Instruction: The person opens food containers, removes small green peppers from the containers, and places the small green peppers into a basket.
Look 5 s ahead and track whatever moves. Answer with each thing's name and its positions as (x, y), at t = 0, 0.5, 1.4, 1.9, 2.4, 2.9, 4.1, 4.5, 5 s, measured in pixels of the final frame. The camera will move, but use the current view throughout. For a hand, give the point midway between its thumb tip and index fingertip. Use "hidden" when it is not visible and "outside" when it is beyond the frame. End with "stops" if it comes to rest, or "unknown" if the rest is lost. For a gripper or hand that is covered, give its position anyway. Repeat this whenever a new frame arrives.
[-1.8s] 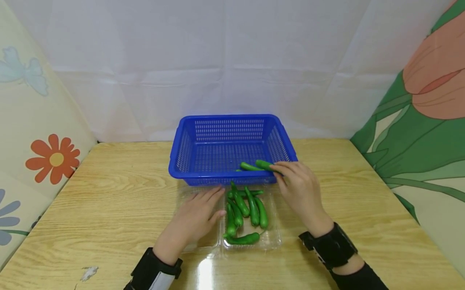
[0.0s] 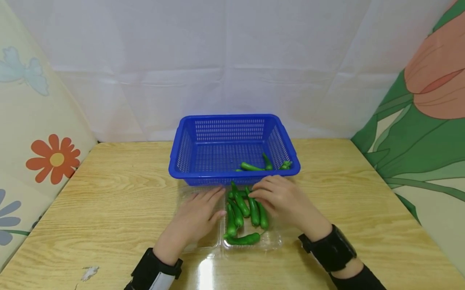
right hand: (261, 197) (261, 210) (261, 217) (261, 217) (261, 220) (261, 220) (251, 209) stops

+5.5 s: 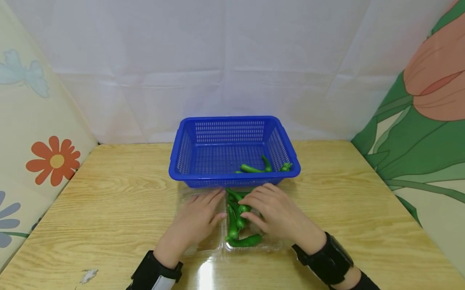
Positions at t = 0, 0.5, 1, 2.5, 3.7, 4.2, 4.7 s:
small green pepper: (246, 207) (246, 206) (245, 205) (256, 172) (270, 165) stops
right hand: (249, 210) (250, 210) (250, 210) (261, 186) (274, 173) (278, 171) (280, 169)

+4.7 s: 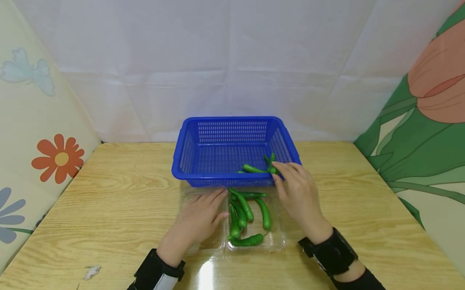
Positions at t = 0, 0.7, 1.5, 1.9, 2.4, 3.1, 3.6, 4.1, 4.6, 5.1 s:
right hand: (283, 170) (284, 170) (274, 179) (270, 185) (266, 195) (265, 217) (262, 232) (259, 242) stops

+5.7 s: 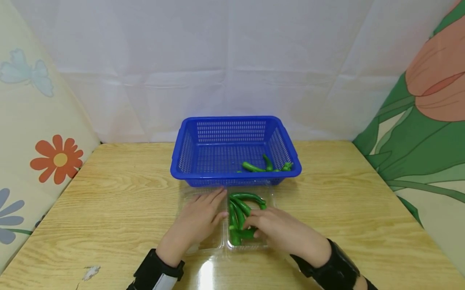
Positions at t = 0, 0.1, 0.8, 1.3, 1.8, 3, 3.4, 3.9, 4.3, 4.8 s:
small green pepper: (246, 234) (246, 233) (243, 222) (243, 212) (243, 197) (254, 177) (256, 175) (260, 172) (265, 167) (269, 169)
right hand: (259, 235) (258, 234) (254, 224) (256, 212) (260, 199) (275, 183) (277, 182) (280, 180) (283, 176) (284, 173)

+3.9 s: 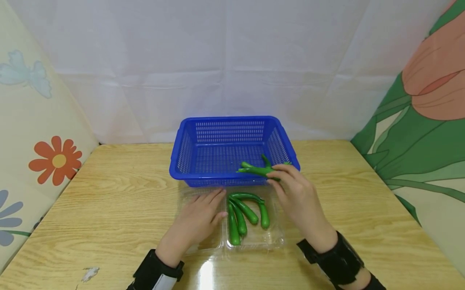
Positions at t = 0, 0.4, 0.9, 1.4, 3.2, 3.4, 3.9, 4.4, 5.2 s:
small green pepper: (259, 172) (263, 167) (268, 168) (268, 169) (257, 170) stops
right hand: (278, 180) (281, 175) (282, 173) (283, 172) (281, 174) (281, 175) (271, 184) (265, 194) (266, 199)

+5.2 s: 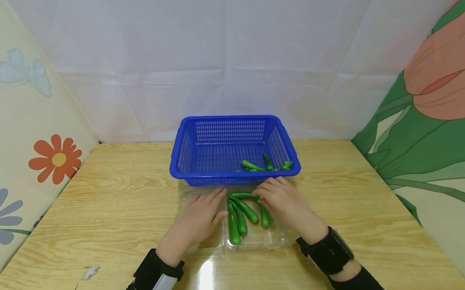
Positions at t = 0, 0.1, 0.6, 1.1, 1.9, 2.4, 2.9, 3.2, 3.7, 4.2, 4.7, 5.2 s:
small green pepper: (246, 195) (246, 195) (246, 195) (246, 195) (247, 197) (248, 196) (249, 194) (253, 196) (263, 193) (270, 178) (267, 169) (269, 164)
right hand: (266, 199) (266, 200) (265, 202) (266, 201) (266, 202) (267, 198) (264, 192) (264, 188) (277, 179) (289, 171) (287, 169) (289, 166)

